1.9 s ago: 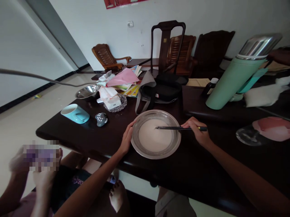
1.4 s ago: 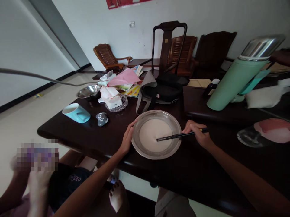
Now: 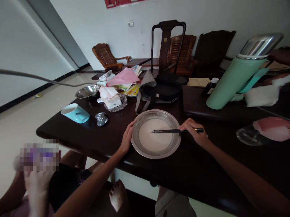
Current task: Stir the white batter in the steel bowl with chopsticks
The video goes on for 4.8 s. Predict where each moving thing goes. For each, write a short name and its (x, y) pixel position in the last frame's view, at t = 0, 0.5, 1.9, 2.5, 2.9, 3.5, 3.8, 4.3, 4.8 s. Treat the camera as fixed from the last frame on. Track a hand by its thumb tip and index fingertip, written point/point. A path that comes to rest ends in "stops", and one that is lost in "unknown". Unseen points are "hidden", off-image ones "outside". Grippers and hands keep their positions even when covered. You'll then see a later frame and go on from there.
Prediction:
pair of black chopsticks: (179, 131) (180, 135) (177, 130) (177, 133) (178, 129) (175, 133) (177, 135) (184, 129) (176, 133)

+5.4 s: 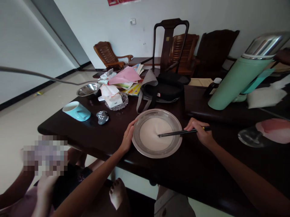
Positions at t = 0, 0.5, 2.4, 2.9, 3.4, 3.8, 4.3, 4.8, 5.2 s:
smartphone: (46, 153) (46, 153) hidden (112, 144) stops
right hand: (191, 122)/(186, 131) (186, 124)/(182, 131) (186, 125)/(183, 132) (188, 125)/(184, 132) (185, 126)/(182, 133) (188, 124)/(184, 131) stops

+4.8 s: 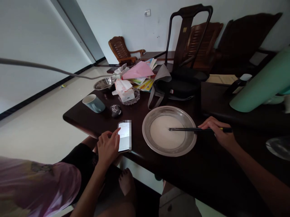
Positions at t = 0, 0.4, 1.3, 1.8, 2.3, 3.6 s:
pair of black chopsticks: (200, 130) (198, 134) (201, 131) (193, 131) (198, 133) (199, 133)
smartphone: (124, 136) (124, 136) (124, 136) (124, 137) (124, 133) (129, 130)
left hand: (118, 136)/(118, 129) (118, 133)/(121, 127) (125, 148)/(117, 137) (129, 150)/(116, 137) (129, 146)/(115, 136) (131, 147)/(127, 138)

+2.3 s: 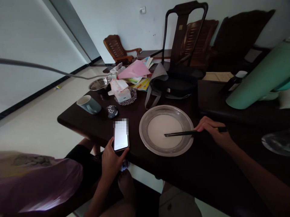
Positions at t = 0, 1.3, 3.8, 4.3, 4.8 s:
pair of black chopsticks: (195, 132) (196, 132) (197, 127) (189, 133) (199, 128)
smartphone: (121, 135) (83, 116) stops
left hand: (127, 147)/(112, 138) (128, 149)/(124, 140) unknown

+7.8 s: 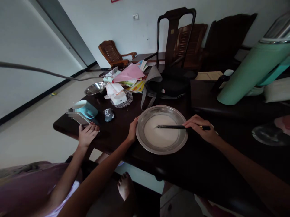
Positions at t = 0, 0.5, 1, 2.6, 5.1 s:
pair of black chopsticks: (184, 127) (192, 128) (185, 127) (196, 131) (190, 131)
left hand: (83, 122)/(91, 124) (82, 123)/(92, 124) (83, 123)/(92, 124) (136, 116)/(145, 116) (84, 125)/(93, 124)
right hand: (191, 123)/(188, 128) (197, 119)/(192, 128) (191, 123)/(188, 128) (202, 123)/(195, 130) (197, 120)/(193, 131)

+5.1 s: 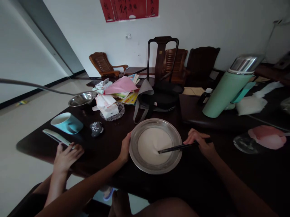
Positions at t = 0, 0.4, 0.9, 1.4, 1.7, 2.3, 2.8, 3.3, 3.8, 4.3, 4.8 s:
pair of black chopsticks: (185, 146) (182, 147) (182, 139) (187, 144) (189, 142) (180, 136) (184, 138) (178, 143) (186, 138) (179, 141) (187, 141)
left hand: (64, 147)/(77, 144) (65, 146)/(74, 144) (65, 145)/(79, 145) (128, 131)/(135, 131) (132, 131)/(138, 129) (113, 135)/(121, 132) (66, 144)/(80, 137) (66, 143)/(81, 141) (118, 135)/(127, 134) (130, 132)/(139, 131) (131, 131)/(139, 130)
right hand: (191, 135)/(187, 145) (190, 137)/(187, 147) (188, 136)/(185, 142) (197, 134)/(190, 145) (200, 133)/(195, 141) (186, 135)/(191, 133) (192, 132)/(194, 129) (186, 136)/(184, 142) (193, 131)/(189, 139) (188, 136)/(185, 142) (196, 131)/(191, 141)

